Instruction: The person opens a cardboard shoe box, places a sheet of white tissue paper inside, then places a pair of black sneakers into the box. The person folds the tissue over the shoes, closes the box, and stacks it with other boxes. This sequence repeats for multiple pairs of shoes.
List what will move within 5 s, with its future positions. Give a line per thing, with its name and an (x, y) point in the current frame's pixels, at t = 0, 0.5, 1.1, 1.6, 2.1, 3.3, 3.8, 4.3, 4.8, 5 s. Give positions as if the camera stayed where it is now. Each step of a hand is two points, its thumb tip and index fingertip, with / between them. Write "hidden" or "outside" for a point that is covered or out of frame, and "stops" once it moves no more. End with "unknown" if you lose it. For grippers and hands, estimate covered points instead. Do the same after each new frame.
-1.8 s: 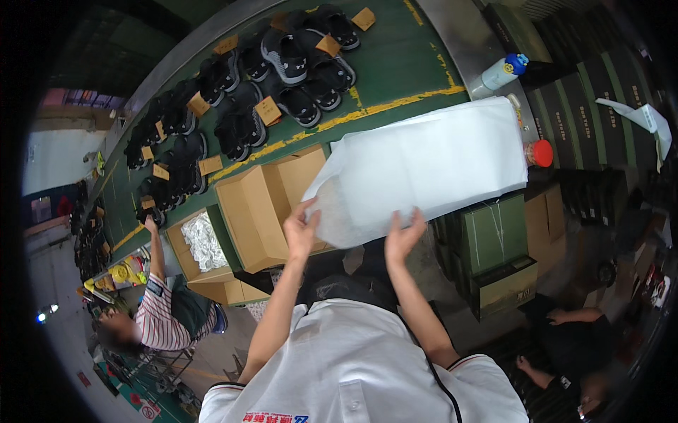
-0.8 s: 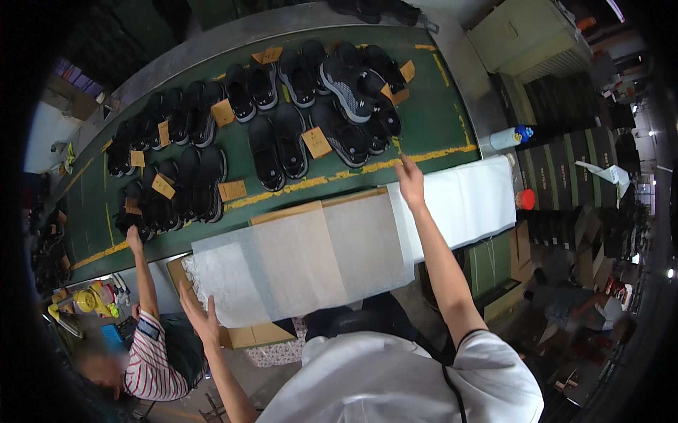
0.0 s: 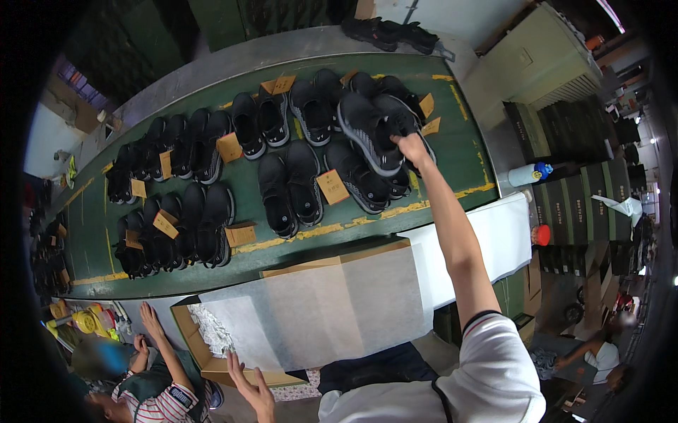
white tissue paper sheet: (318, 312) (318, 312) (318, 312) (301, 314) (285, 304) (293, 302) (395, 285) (376, 324) stops
black sneaker: (369, 133) (415, 267) (375, 305) (364, 292) (364, 295) (364, 295) hidden hidden hidden hidden
black sneaker with tag: (403, 127) (451, 238) (493, 307) (490, 323) (485, 313) (521, 326) (524, 333) (528, 338) (407, 308) (400, 305)
left hand: (256, 370)/(236, 355) (393, 314)/(380, 292) (370, 309)/(351, 308) (363, 293)/(334, 289) (234, 315)/(215, 311) (299, 302)/(287, 303) (479, 268)/(463, 254) (444, 343)/(447, 316) (372, 303)/(358, 277) (370, 306)/(358, 279)
right hand: (387, 137)/(394, 141) (446, 257)/(434, 243) (485, 310)/(483, 302) (494, 318)/(492, 313) (492, 307)/(490, 301) (485, 330)/(481, 329) (486, 339)/(483, 334) (489, 347)/(509, 327) (400, 321)/(406, 290) (395, 303)/(401, 279)

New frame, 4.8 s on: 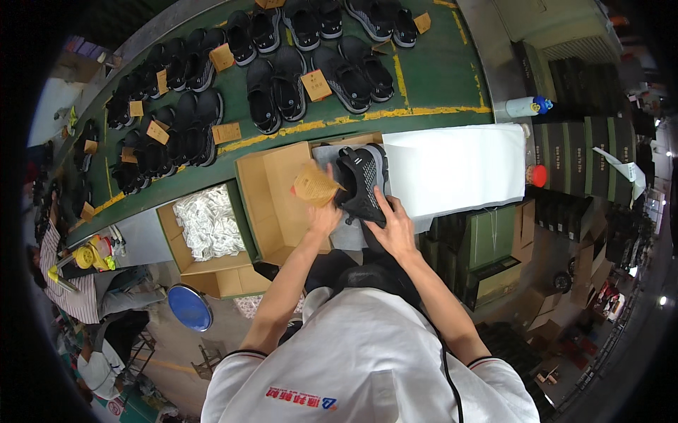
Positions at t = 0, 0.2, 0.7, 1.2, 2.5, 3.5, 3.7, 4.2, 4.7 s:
green cardboard shoe box: (307, 201) (307, 201) (307, 201) (307, 201) (307, 201) (307, 201) (312, 195) (340, 197) (321, 192)
white tissue paper sheet: (350, 227) (350, 227) (349, 220) (360, 203) (352, 182) (352, 191) (352, 191) hidden hidden
small white desiccant packet: hidden hidden hidden hidden (232, 224) (386, 189) (376, 181) hidden hidden
left hand: (347, 203)/(334, 172) (346, 207)/(335, 177) (341, 227)/(329, 187) (324, 251)/(302, 230) (240, 225)/(232, 224) (299, 256)/(296, 255) (280, 263)/(296, 245) (305, 250)/(291, 252) (285, 215)/(267, 220)
right hand: (371, 222)/(379, 187) (370, 205)/(377, 179) (401, 200)/(414, 194) (361, 234)/(361, 231) (367, 223)/(349, 194) (396, 212)/(405, 186) (370, 211)/(376, 180) (397, 192)/(378, 197) (372, 184)/(374, 173)

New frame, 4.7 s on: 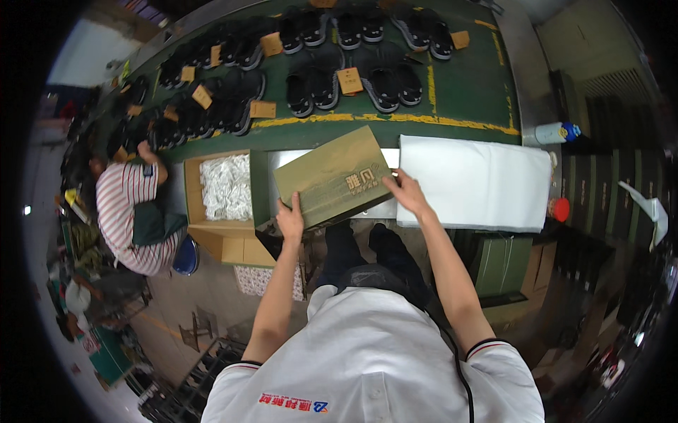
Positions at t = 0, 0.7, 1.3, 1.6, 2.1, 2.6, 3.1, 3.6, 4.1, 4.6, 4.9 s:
green cardboard shoe box: (500, 317) (500, 317) (500, 317) (489, 306) (485, 317) (456, 234) (349, 205) (354, 187) (336, 195) stops
left hand: (297, 192)/(281, 196) (302, 190)/(289, 183) (294, 163)/(276, 152) (348, 198)/(336, 174) (397, 250)/(397, 227) (406, 254)/(398, 229) (328, 217)/(311, 191) (278, 186)/(280, 184) (266, 197)/(261, 195) (233, 215)/(220, 201) (255, 237)/(249, 222)
right hand: (384, 179)/(390, 172) (383, 213)/(395, 207) (467, 325)/(467, 335) (466, 320)/(462, 325) (458, 338)/(457, 336) (454, 289)/(482, 264) (366, 250)/(399, 221) (412, 235)/(408, 223) (410, 238)/(413, 227) (426, 195)/(432, 191) (435, 191)/(432, 189)

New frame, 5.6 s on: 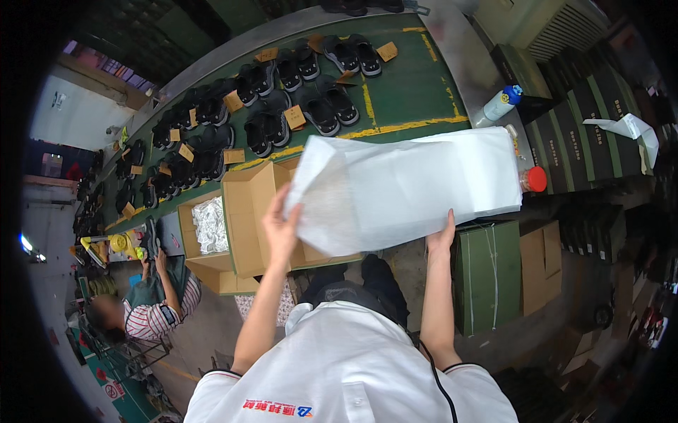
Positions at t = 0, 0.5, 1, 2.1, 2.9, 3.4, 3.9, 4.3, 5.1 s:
white tissue paper sheet: (387, 194) (295, 216) (284, 228) (271, 211) (271, 211) (271, 211) (260, 224) (256, 225) (263, 217)
black sneaker: (316, 110) (316, 110) (316, 110) (306, 111) (306, 265) (278, 210) (303, 208) (315, 205) (319, 207)
black sneaker with tag: (337, 100) (337, 100) (337, 100) (336, 94) (362, 205) (426, 224) (458, 254) (436, 245) (451, 256)
left hand: (300, 204)/(287, 184) (206, 233)/(208, 234) (203, 244)/(203, 250) (207, 232)/(209, 219) (305, 352)/(301, 274) (276, 230)/(269, 222) (301, 221)/(272, 209) (318, 220)/(282, 204) (212, 235)/(214, 235)
right hand: (450, 210)/(445, 209) (394, 238)/(395, 236) (343, 132)/(353, 114) (336, 105)/(351, 106) (382, 297)/(390, 283) (431, 247)/(458, 267) (464, 262)/(481, 283) (449, 251)/(469, 270) (461, 258)/(477, 280)

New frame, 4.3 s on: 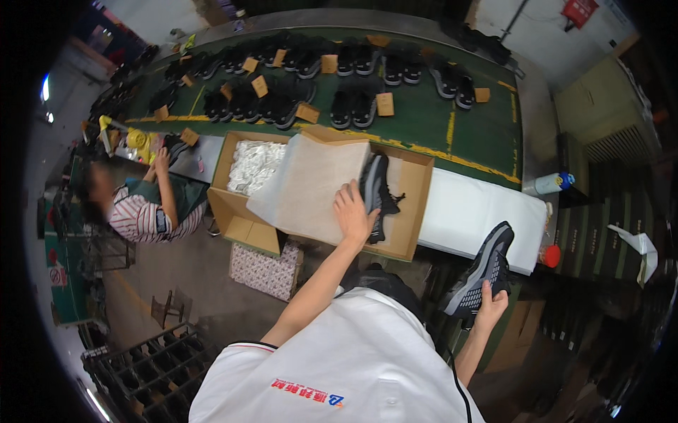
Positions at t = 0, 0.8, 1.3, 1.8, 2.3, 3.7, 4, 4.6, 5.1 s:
white tissue paper sheet: (312, 188) (316, 184) (423, 207) (412, 196) (380, 193) (389, 197) stops
black sneaker with tag: (482, 272) (487, 285) (496, 298) (459, 268) (407, 195) hidden hidden hidden hidden
small white desiccant packet: hidden hidden hidden hidden hidden hidden hidden (269, 178) (289, 168)
left hand: (377, 210)/(353, 180) (262, 177)/(264, 178) (460, 260)/(457, 253) (428, 269)/(457, 247) (371, 214)/(378, 179) (263, 215)/(248, 205) (262, 179)/(259, 172) (272, 181)/(268, 178) (285, 159)/(282, 155)
right hand: (486, 281)/(495, 303) (491, 291)/(496, 313) (493, 309)/(496, 332) (474, 278)/(533, 263) (397, 202)/(418, 182) (373, 206)/(387, 166) (363, 205)/(369, 180) (441, 188)/(434, 185) (450, 252)/(446, 248)

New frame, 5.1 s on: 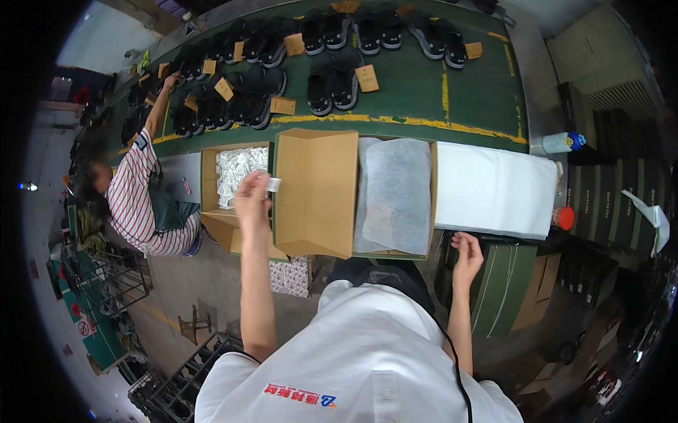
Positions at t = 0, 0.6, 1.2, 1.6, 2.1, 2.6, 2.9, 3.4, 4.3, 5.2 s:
green cardboard shoe box: hidden hidden hidden (315, 168) (358, 181) (400, 195) (423, 203) (428, 376) outside outside
green cardboard shoe box: (355, 196) (355, 196) (341, 193) (356, 202) (352, 183) (345, 188) (361, 218) (389, 347) outside outside
left hand: (266, 176)/(262, 172) (288, 249)/(284, 250) (269, 261)/(292, 242) (308, 224)/(289, 217) (311, 187)/(289, 171) (302, 158)/(319, 171) (355, 128)/(362, 140) (450, 325)/(433, 311) outside outside/(362, 419)
right hand: (464, 238)/(459, 235) (435, 218)/(444, 202) (406, 223)/(422, 201) (443, 193)/(431, 181) (406, 205)/(415, 190) (411, 176)/(411, 175) (435, 255)/(427, 233) (364, 385)/(375, 372) outside outside

